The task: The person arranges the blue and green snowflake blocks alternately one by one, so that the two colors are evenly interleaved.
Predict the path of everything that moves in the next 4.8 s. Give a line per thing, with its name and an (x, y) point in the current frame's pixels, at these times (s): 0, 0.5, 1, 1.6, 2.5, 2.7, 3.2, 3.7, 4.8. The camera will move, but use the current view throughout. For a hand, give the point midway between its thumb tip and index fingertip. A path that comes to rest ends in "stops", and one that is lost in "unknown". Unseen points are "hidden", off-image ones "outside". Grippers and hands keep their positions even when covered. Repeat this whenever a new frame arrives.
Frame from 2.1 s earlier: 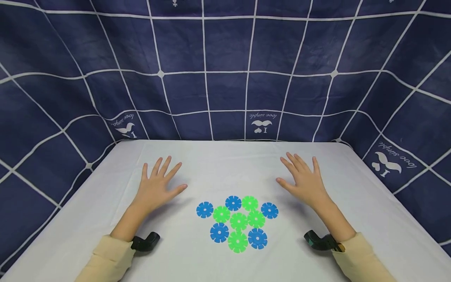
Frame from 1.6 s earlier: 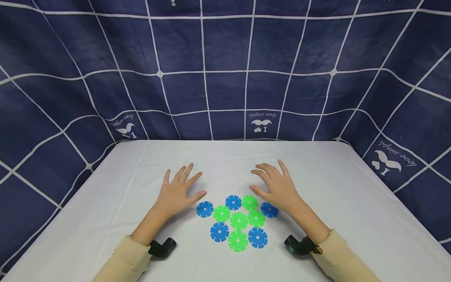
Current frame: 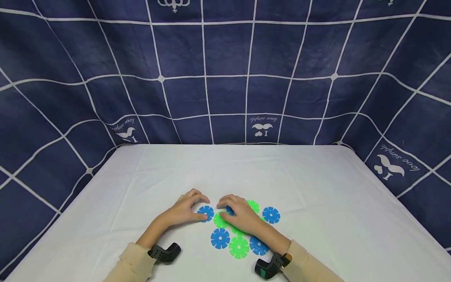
blue snowflake block: (206, 213) (204, 211) (203, 211) (202, 206) (186, 191) (184, 191) stops
green snowflake block: (239, 227) (241, 234) (241, 237) (244, 241) (244, 242) stops
green snowflake block: (239, 248) (239, 255) (238, 258) (237, 263) stops
left hand: (206, 213) (205, 214) (205, 214) (204, 208) (186, 191) (184, 190) (182, 191) stops
right hand: (215, 213) (212, 219) (210, 225) (213, 224) (213, 223) (212, 223) (211, 223) stops

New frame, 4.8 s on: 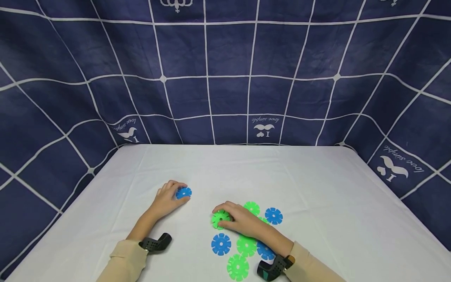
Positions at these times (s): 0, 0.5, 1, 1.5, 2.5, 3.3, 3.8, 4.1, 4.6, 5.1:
green snowflake block: (221, 219) (220, 216) (219, 214) (219, 210) (208, 191) (204, 192) stops
right hand: (211, 221) (213, 215) (214, 212) (216, 207) (204, 188) (201, 191) (199, 193) (199, 200) stops

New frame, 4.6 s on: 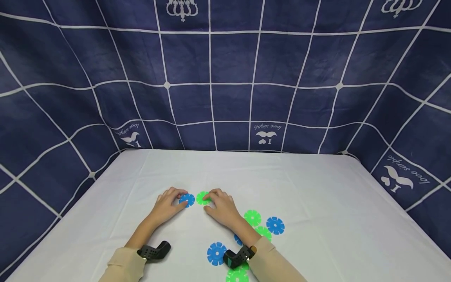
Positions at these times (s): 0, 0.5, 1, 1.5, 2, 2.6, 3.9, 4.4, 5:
blue snowflake block: (217, 254) (217, 254) (217, 254) (217, 254) (217, 254) (217, 254) (217, 254) (218, 253) (219, 244)
right hand: (200, 205) (200, 206) (200, 205) (197, 200) (197, 194) (220, 215) (211, 257) (211, 256) (212, 247)

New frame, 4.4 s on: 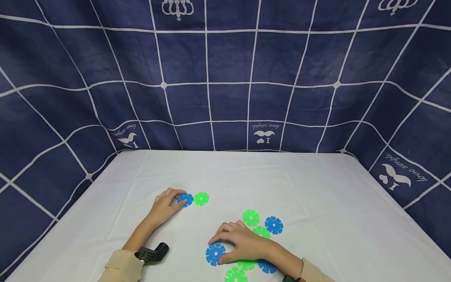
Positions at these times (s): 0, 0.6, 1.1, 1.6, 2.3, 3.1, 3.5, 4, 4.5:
blue snowflake block: (216, 254) (217, 245) (219, 235) (214, 211) (215, 189) (214, 198) stops
right hand: (209, 257) (210, 248) (211, 235) (207, 209) (210, 189) (211, 198) (213, 199) (215, 198) (212, 202)

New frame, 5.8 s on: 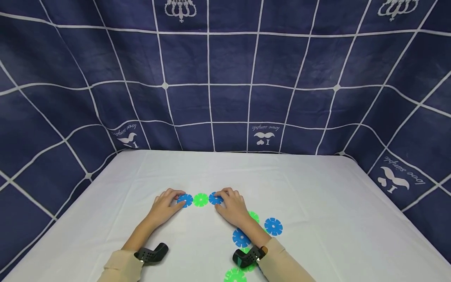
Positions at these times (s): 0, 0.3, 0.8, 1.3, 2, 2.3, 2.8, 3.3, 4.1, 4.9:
right hand: (211, 202) (212, 202) (218, 200) (235, 205) (246, 217) (246, 220) (245, 220) (245, 219) (245, 217) (247, 211)

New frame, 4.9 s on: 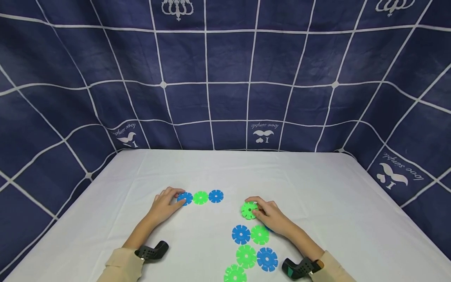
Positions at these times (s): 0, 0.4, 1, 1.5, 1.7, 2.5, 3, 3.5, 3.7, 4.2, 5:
green snowflake block: (249, 210) (249, 207) (241, 195) (233, 193) stops
green snowflake block: (246, 256) (246, 256) (239, 256) (230, 254) stops
blue snowflake block: (267, 259) (267, 259) (260, 256) (251, 258) stops
right hand: (246, 209) (247, 206) (238, 195) (231, 194) (231, 194) (229, 198) (228, 199) (227, 200) (227, 200) (228, 202) (235, 228)

